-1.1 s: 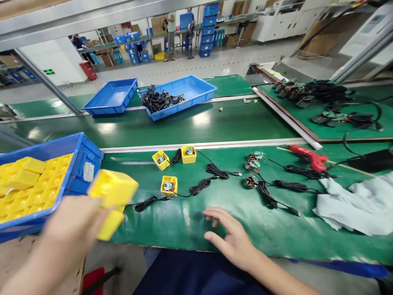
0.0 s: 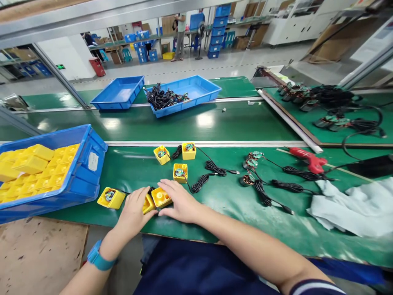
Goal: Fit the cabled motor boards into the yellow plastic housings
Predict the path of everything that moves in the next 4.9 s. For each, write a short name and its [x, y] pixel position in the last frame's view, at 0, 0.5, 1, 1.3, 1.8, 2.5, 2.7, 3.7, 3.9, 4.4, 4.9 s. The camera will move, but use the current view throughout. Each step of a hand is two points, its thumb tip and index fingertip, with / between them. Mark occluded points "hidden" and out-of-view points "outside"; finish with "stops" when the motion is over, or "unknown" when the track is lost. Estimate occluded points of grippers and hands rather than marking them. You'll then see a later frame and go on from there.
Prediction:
yellow plastic housing: [161, 197] [192, 205] [195, 204] [193, 205] [205, 200] [204, 198] stops
motor board with black cable: [247, 179] [247, 179] [247, 179] [247, 179] [247, 179] [235, 191] [239, 198] [240, 226] [235, 228] [247, 214] [213, 201]
left hand: [155, 206]/[150, 187] [194, 219]/[184, 200] [197, 216]/[190, 192] [199, 218]/[189, 193] [208, 210]/[198, 191] [218, 230]/[221, 214] [234, 214]/[233, 193] [243, 243]/[230, 217] [229, 238]/[220, 217] [208, 226]/[196, 199] [204, 211]/[195, 188]
right hand: [161, 214]/[158, 187] [200, 218]/[190, 189] [198, 220]/[198, 194] [217, 214]/[214, 202] [264, 188]/[264, 177] [235, 200]/[236, 185] [238, 205]/[238, 194] [243, 241]/[234, 217] [237, 243]/[229, 221] [241, 224]/[236, 205] [213, 209]/[207, 192]

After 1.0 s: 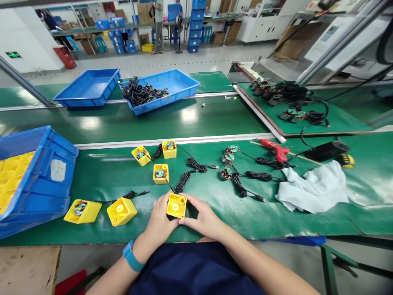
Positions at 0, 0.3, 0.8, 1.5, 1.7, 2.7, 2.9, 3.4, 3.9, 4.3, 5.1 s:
yellow plastic housing: [176, 206] [175, 206] [186, 199] [184, 198] [184, 198] [184, 198] [184, 198] [184, 198] [181, 198] stops
motor board with black cable: [226, 174] [226, 174] [226, 174] [214, 186] [218, 192] [218, 224] [213, 226] [222, 213] [192, 201] [189, 198] [186, 202]
left hand: [180, 216]/[171, 193] [182, 218]/[170, 194] [189, 209]/[179, 190] [198, 230]/[200, 214] [212, 211]/[211, 190] [220, 241]/[208, 215] [208, 238]/[199, 217] [187, 228]/[174, 202] [185, 212]/[175, 190] stops
right hand: [179, 222]/[179, 194] [197, 213]/[195, 201] [238, 181]/[239, 171] [214, 196]/[214, 181] [217, 200]/[216, 189] [220, 241]/[211, 216] [214, 244]/[207, 221] [215, 227]/[211, 207] [192, 210]/[185, 193] [191, 206]/[182, 192] [184, 208]/[179, 198]

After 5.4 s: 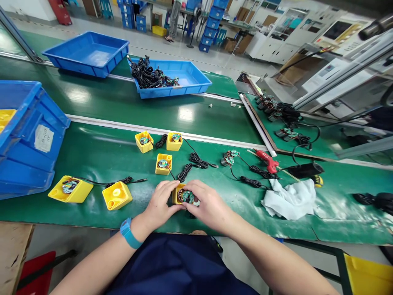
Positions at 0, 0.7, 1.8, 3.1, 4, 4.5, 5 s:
left hand: [185, 206]/[181, 183] [186, 207]/[182, 183] [185, 205]/[182, 183] [184, 205]/[181, 185] [182, 204]/[187, 187] [181, 204]/[187, 191] [182, 202]/[186, 194]
right hand: [185, 202]/[181, 192] [192, 201]/[185, 189] [190, 188]/[189, 190] [187, 194]/[184, 191] [187, 200]/[186, 199] [185, 200]/[187, 204] [182, 206]/[186, 200]

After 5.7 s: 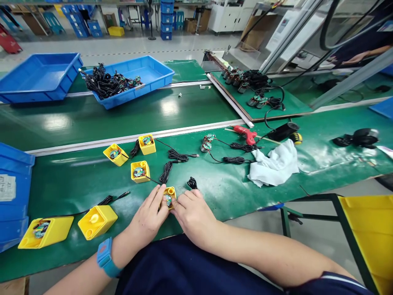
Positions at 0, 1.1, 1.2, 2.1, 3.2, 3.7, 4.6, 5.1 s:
yellow plastic housing: [169, 198] [171, 205] [171, 204] [171, 201] [171, 202] [163, 194] [165, 190] [165, 190]
yellow plastic housing: [97, 222] [97, 222] [97, 222] [97, 222] [97, 222] [97, 222] [99, 222] [137, 218]
motor board with black cable: [168, 200] [170, 206] [170, 206] [172, 203] [170, 204] [163, 195] [166, 192] [166, 192]
motor board with black cable: [206, 146] [206, 146] [206, 146] [206, 146] [206, 146] [206, 146] [229, 156] [182, 225]
left hand: [163, 208]/[169, 203] [171, 211]/[170, 209] [172, 212]/[171, 209] [174, 208]/[173, 202] [168, 212]/[175, 205] [160, 203]/[167, 198] [108, 224]/[84, 213] [141, 226]/[126, 208]
right hand: [171, 206]/[174, 206] [176, 191]/[181, 199] [199, 172]/[201, 183] [175, 200]/[175, 196] [179, 208]/[181, 208] [197, 198]/[190, 197] [219, 159]/[223, 152] [176, 237]/[171, 223]

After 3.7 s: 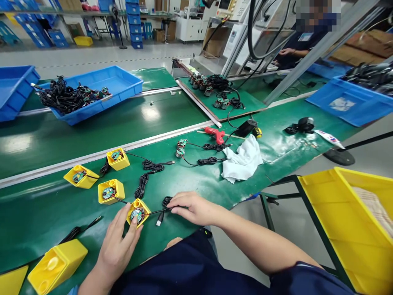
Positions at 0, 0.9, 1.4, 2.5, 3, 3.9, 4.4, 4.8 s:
yellow plastic housing: [57, 266] [59, 267] [110, 249] [109, 249] [124, 248] [126, 250] stops
motor board with black cable: [180, 151] [199, 162] [151, 253] [142, 243] [122, 255] [122, 258] [121, 256] [116, 260]
left hand: [135, 225]/[140, 219] [73, 267]/[33, 264] [115, 258]/[94, 241] [112, 262]/[90, 238] [124, 264]/[115, 235] [125, 268]/[119, 236] [128, 265]/[121, 234] [125, 268]/[121, 234]
right hand: [170, 213]/[165, 212] [189, 166]/[194, 159] [147, 266]/[140, 252] [140, 255]/[134, 240] [126, 265]/[111, 254] [130, 269]/[112, 252] [122, 259]/[119, 250] [118, 264]/[117, 252]

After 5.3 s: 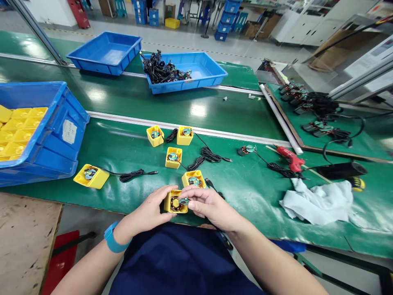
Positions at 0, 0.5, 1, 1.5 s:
left hand: [173, 213]/[178, 188] [175, 212]/[176, 187] [172, 212]/[179, 201] [173, 210]/[178, 201]

